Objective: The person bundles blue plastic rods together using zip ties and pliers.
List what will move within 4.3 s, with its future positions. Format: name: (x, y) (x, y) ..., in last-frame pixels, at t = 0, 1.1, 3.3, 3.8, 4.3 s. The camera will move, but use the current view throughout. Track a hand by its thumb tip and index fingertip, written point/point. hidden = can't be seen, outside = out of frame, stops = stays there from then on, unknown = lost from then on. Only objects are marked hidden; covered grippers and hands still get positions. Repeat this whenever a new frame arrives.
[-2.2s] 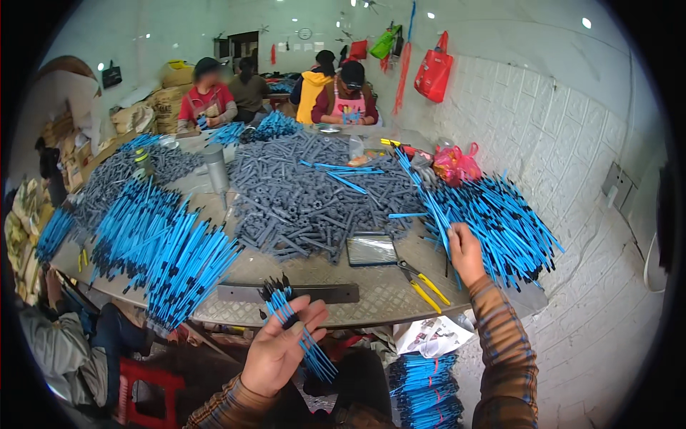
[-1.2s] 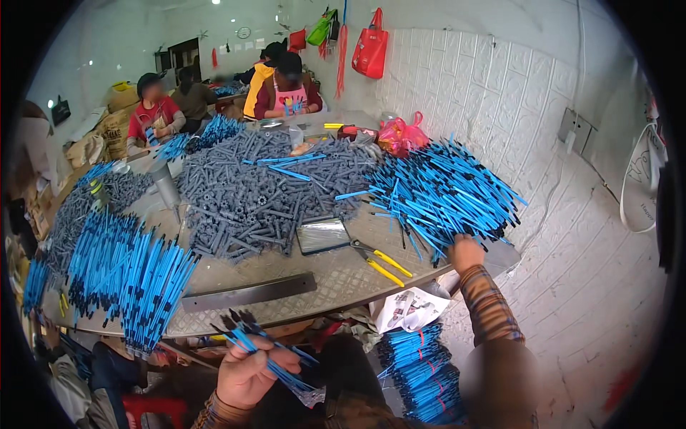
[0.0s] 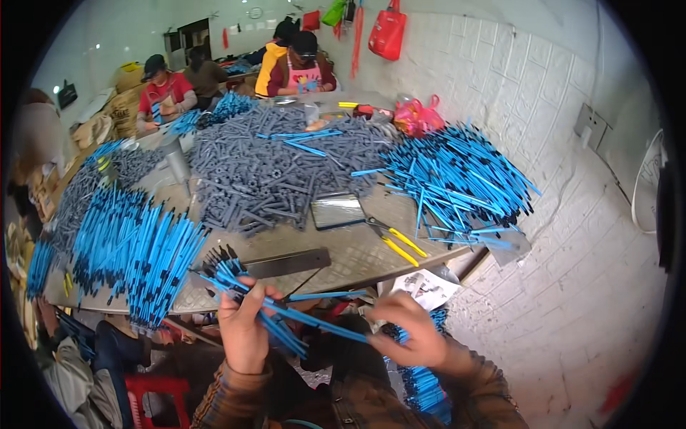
bundle of blue rods with black tips: (255, 304) (272, 326) (280, 314) (287, 325) (243, 329)
single blue rib: hidden hidden hidden (390, 299) (276, 321)
left hand: (259, 288)/(252, 280) (265, 309)/(270, 301) (280, 318)/(285, 312) (303, 327)/(303, 316) (264, 324)/(255, 319)
right hand: (375, 332)/(376, 321) (353, 350)/(349, 334) (403, 338)/(410, 337) (408, 326)/(403, 311) (297, 339)/(283, 313)

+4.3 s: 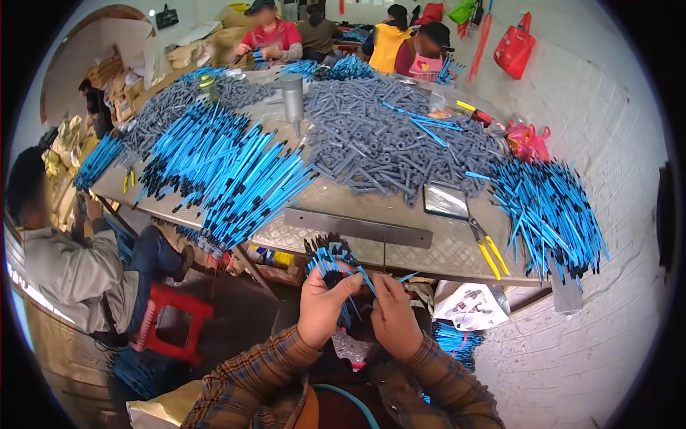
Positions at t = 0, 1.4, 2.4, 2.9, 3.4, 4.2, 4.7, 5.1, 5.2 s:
bundle of blue rods with black tips: (334, 279) (335, 284) (290, 348) (290, 354) (345, 253) (349, 247) (350, 250) hidden hidden
left hand: (358, 280)/(351, 273) (347, 288)/(348, 278) (296, 322)/(302, 352) (291, 347)/(310, 377) (345, 287)/(360, 268) (356, 267)/(366, 259) (359, 260)/(365, 250) unknown
right hand: (378, 305)/(378, 275) (354, 318)/(360, 285) (345, 352)/(334, 291) (353, 364)/(325, 307) (404, 223)/(403, 204) (453, 195)/(454, 194) (393, 238)/(387, 226) (389, 241)/(383, 228) (389, 242)/(384, 228)

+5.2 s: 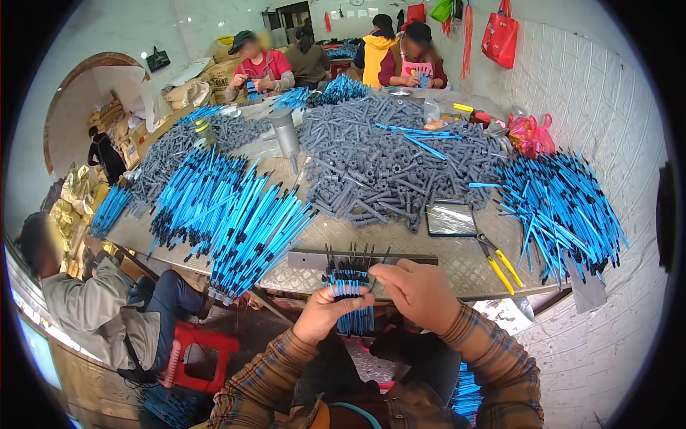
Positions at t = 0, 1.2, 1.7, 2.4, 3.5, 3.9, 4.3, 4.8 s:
thin metal wire: (372, 284) (358, 288) (352, 292) (342, 295) (333, 288) (345, 290) (354, 291) (353, 287)
right hand: (385, 284)/(378, 271) (379, 291)/(374, 286) (380, 300)/(374, 295) (368, 304)/(358, 295) (351, 298)/(348, 292) (353, 294)/(353, 290) (450, 224)/(453, 221) (456, 209)/(458, 208)

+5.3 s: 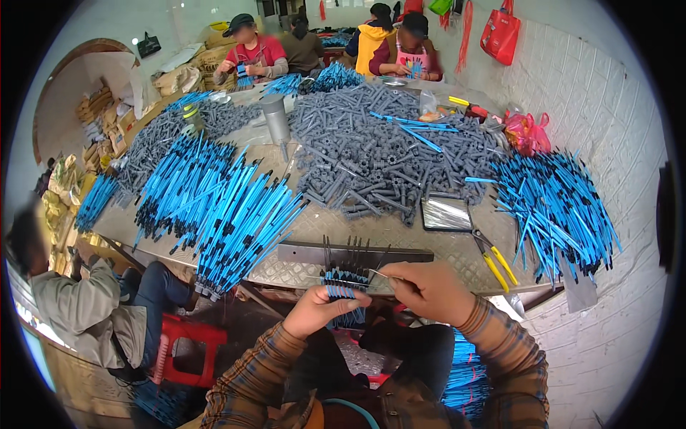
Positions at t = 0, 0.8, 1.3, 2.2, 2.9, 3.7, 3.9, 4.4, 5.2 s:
thin metal wire: (341, 281) (345, 293) (345, 299) (346, 306) (350, 308) (345, 301) (345, 300) (347, 305) (350, 298)
thin metal wire: (381, 275) (367, 277) (356, 280) (351, 289) (354, 287) (347, 281) (347, 280) (337, 286) (353, 280)
left hand: (355, 305)/(365, 299) (357, 311)/(366, 303) (356, 316)/(366, 308) (356, 319)/(367, 312) (358, 320)/(369, 312) (362, 320)/(369, 310) (358, 319)/(369, 311) (353, 324)/(363, 314) (362, 312)/(372, 306)
right hand: (397, 285)/(389, 274) (382, 290)/(373, 273) (370, 293)/(358, 274) (374, 299)/(356, 280) (370, 301)/(361, 283) (362, 289)/(353, 276) (359, 286)/(350, 272) (355, 293)/(343, 283) (352, 277)/(354, 272)

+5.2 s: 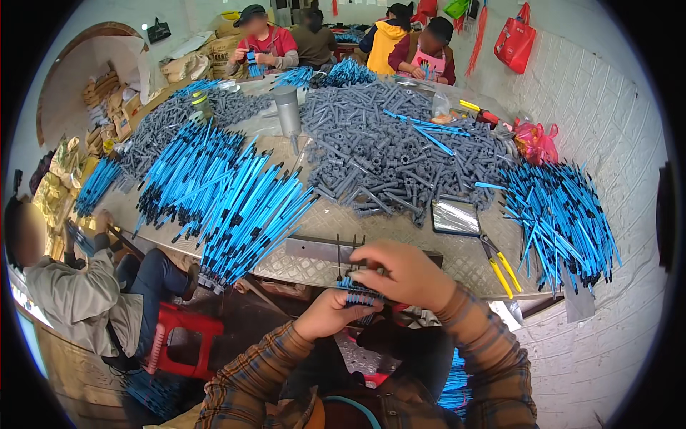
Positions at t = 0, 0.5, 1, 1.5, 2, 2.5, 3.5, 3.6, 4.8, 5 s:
bundle of blue rods with black tips: (360, 292) (364, 291) (366, 292) (359, 290) (357, 289) (357, 291) (357, 292) (356, 291) (338, 287) (338, 288)
thin metal wire: (359, 297) (362, 292) (364, 293) (358, 291) (356, 290) (355, 292) (357, 293) (356, 292) (334, 282) (334, 283)
thin metal wire: (365, 279) (374, 275) (369, 277) (364, 275) (360, 273) (361, 274) (360, 273) (359, 273) (342, 266) (342, 265)
thin metal wire: hidden hidden hidden (449, 217) (429, 232) (404, 249) (376, 243) (373, 242) (342, 236) (339, 236)
left hand: (371, 312)/(380, 306) (373, 312)/(384, 306) (371, 313)/(383, 308) (367, 313)/(379, 306) (366, 310)/(376, 303) (366, 311)/(376, 305) (365, 311)/(377, 303) (364, 311)/(376, 303) (339, 311)/(358, 299) (339, 312)/(358, 300)
right hand: (365, 276)/(368, 271) (397, 282)/(400, 277) (449, 221)/(450, 216) (454, 218)/(457, 219) (441, 243)/(436, 235) (429, 261)/(417, 251) (392, 250)/(384, 243) (389, 249)/(382, 242) (353, 243)/(344, 235) (348, 241)/(339, 233)

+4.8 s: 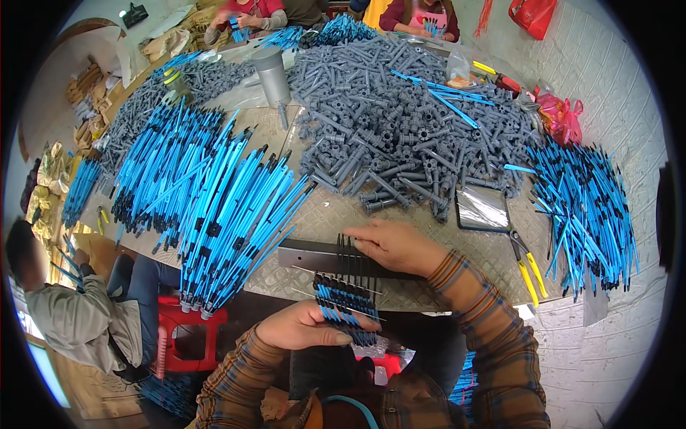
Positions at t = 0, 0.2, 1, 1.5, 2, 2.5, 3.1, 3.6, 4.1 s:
bundle of blue rods with black tips: (346, 307) (346, 307) (345, 310) (323, 402) (353, 401) (348, 371) (351, 357) (355, 359) (349, 365)
thin metal wire: (349, 284) (350, 284) (335, 287) hidden hidden hidden hidden hidden hidden
thin metal wire: (347, 236) (344, 236) (328, 256) (338, 286) (349, 314) (359, 342) (353, 309) (349, 317) (346, 325)
gray plastic tube piece: hidden hidden hidden hidden hidden hidden hidden (380, 131) (316, 272)
left hand: (348, 341)/(371, 325) (348, 343)/(371, 326) (342, 342)/(360, 330) (315, 428)/(323, 423) (367, 423)/(373, 418) (350, 371)/(358, 363) (284, 299)/(282, 284) (372, 140)/(383, 130) (303, 265)/(310, 247)
right hand: (362, 245)/(351, 234) (356, 243)/(343, 231) (384, 281)/(370, 267) (364, 380)/(352, 372) (361, 415)/(349, 392) (334, 376)/(335, 363) (338, 353)/(336, 350) (346, 353)/(339, 352) (337, 363)/(334, 360)

